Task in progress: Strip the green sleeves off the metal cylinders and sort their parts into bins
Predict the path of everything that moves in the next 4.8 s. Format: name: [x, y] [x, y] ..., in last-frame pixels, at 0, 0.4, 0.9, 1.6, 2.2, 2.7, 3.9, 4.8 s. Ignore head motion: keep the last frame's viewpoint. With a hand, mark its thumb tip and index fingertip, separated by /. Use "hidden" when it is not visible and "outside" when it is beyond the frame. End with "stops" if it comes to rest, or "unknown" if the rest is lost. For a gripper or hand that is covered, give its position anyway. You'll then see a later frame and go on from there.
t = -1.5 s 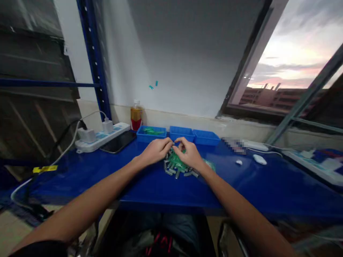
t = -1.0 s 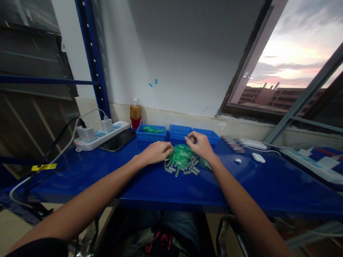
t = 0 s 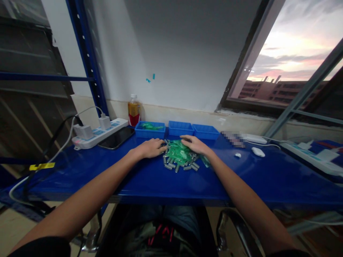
small metal cylinder: hidden hidden [194, 150] [175, 139] [173, 139] [174, 138] [174, 139] [195, 131]
left hand: [168, 148]/[166, 145] [168, 150]/[167, 146] [168, 151]/[167, 146] [174, 144]/[173, 140] [172, 138]/[172, 140] [171, 140]/[174, 138] [172, 141]/[173, 141] [177, 139]/[176, 135]
right hand: [182, 141]/[180, 137] [194, 149]/[192, 148] [194, 151]/[196, 152] [178, 139]/[179, 143] [175, 143]/[174, 140] [176, 142]/[175, 143] [174, 143]/[175, 140] [195, 133]/[195, 133]

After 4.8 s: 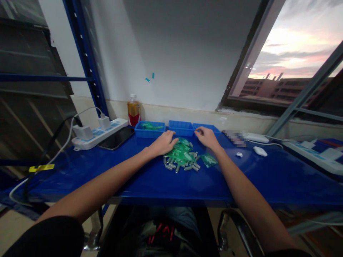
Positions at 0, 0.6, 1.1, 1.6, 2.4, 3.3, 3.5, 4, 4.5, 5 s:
blue plastic bin: [181, 128] [181, 128] [180, 129] [177, 131] stops
small metal cylinder: hidden hidden hidden hidden [164, 135] [173, 132] [176, 132] hidden hidden hidden
small metal cylinder: hidden hidden hidden hidden hidden hidden hidden [167, 140] [172, 133] [173, 131]
left hand: [178, 140]/[177, 135] [164, 145]/[169, 143] [160, 146]/[162, 145] [159, 145]/[163, 146] [164, 139]/[165, 141] [172, 132]/[173, 134] [171, 131]/[172, 137] [166, 142]/[169, 142] [172, 132]/[173, 134] [171, 133]/[171, 136]
right hand: [196, 133]/[196, 133] [180, 145]/[180, 140] [186, 133]/[189, 127] [186, 135]/[188, 135] [180, 134]/[183, 130] [174, 136]/[173, 132] [178, 133]/[177, 134] [200, 129]/[202, 133] [172, 137]/[172, 137] [173, 136]/[173, 131]

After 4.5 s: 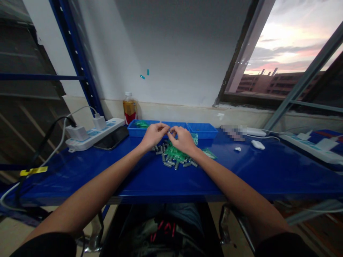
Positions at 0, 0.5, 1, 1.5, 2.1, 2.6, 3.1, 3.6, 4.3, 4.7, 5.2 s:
small metal cylinder: [169, 129] [170, 128] [179, 129] hidden hidden hidden hidden hidden hidden hidden hidden
small metal cylinder: hidden hidden hidden [164, 141] [170, 130] [169, 131] [169, 131] [172, 130] hidden hidden hidden
small metal cylinder: hidden hidden hidden hidden hidden hidden hidden hidden [165, 135] [171, 129] [172, 130]
left hand: [169, 128]/[170, 131] [168, 129]/[168, 133] [167, 139]/[169, 141] [161, 143]/[162, 145] [169, 130]/[169, 132] [169, 130]/[166, 135] [169, 130]/[167, 137] [167, 128]/[166, 136] [164, 137]/[165, 133] [170, 131]/[169, 127] [171, 133]/[171, 129]
right hand: [169, 134]/[170, 133] [171, 133]/[170, 128] [179, 130]/[180, 132] [196, 126]/[199, 126] [170, 134]/[171, 132] [170, 134]/[170, 132] [170, 134]/[168, 133] [172, 131]/[171, 131] [176, 128]/[177, 132] [172, 127]/[172, 135] [173, 131]/[172, 134]

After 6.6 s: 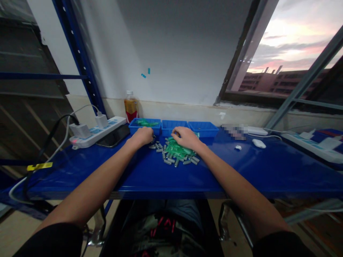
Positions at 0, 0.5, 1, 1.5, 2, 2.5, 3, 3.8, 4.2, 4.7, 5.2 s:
small metal cylinder: hidden [159, 138] [168, 132] [188, 120] hidden hidden hidden hidden hidden hidden hidden
small metal cylinder: hidden hidden hidden hidden [160, 139] [169, 129] [168, 131] [168, 131] [169, 131] [169, 127] [188, 121]
left hand: [151, 136]/[152, 138] [160, 138]/[157, 137] [169, 133]/[168, 137] [159, 142]/[158, 143] [161, 139]/[159, 140] [167, 130]/[167, 134] [169, 129]/[169, 137] [169, 130]/[166, 138] [169, 128]/[166, 137] [168, 129]/[166, 134] [157, 146]/[157, 144]
right hand: [172, 135]/[173, 136] [170, 137]/[171, 137] [171, 135]/[169, 133] [188, 123]/[187, 122] [192, 124]/[193, 124] [170, 133]/[169, 131] [171, 132]/[170, 133] [169, 132]/[169, 134] [170, 131]/[170, 134] [171, 129]/[169, 129] [189, 123]/[188, 123]

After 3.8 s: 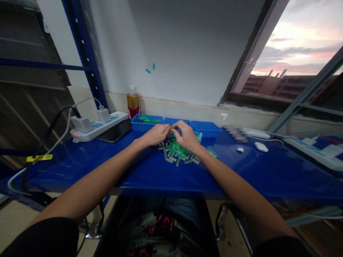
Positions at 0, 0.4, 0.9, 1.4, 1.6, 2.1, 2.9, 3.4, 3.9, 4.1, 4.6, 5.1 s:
small metal cylinder: [171, 128] [172, 129] [173, 125] [192, 119] hidden hidden hidden hidden hidden hidden hidden hidden
small metal cylinder: hidden hidden hidden hidden [155, 142] [164, 128] [174, 126] [172, 126] [175, 125] [174, 124] [204, 121] hidden
small metal cylinder: hidden hidden hidden hidden hidden hidden hidden hidden hidden hidden [156, 134] [168, 131]
left hand: [172, 128]/[169, 136] [173, 126]/[169, 135] [172, 127]/[169, 132] [159, 143]/[159, 142] [156, 141]/[155, 142] [166, 128]/[163, 130] [172, 128]/[174, 127] [172, 125]/[171, 131] [173, 128]/[176, 126] [173, 125]/[173, 127] [155, 130]/[157, 132] [167, 130]/[165, 135]
right hand: [173, 130]/[172, 132] [173, 129]/[173, 132] [175, 127]/[173, 127] [193, 122]/[192, 122] [205, 125]/[204, 126] [178, 128]/[179, 126] [175, 126]/[175, 129] [174, 129]/[172, 127] [176, 125]/[176, 133] [175, 128]/[174, 124] [202, 121]/[203, 124] [183, 128]/[183, 121]

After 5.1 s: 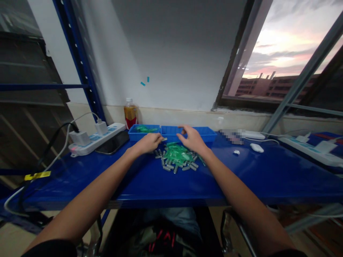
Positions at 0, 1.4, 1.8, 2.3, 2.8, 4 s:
small metal cylinder: [164, 139] [181, 131] [186, 131] hidden hidden hidden
small metal cylinder: hidden hidden [164, 145] [170, 137] [170, 135] [188, 132]
left hand: [164, 138]/[162, 143] [162, 146]/[166, 144] [163, 148]/[164, 147] [168, 135]/[168, 138] [168, 136]/[167, 138] [162, 146]/[163, 147]
right hand: [178, 135]/[178, 129] [181, 133]/[183, 133] [185, 132]/[186, 133] [170, 139]/[169, 137] [170, 138]/[170, 136] [188, 132]/[187, 133]

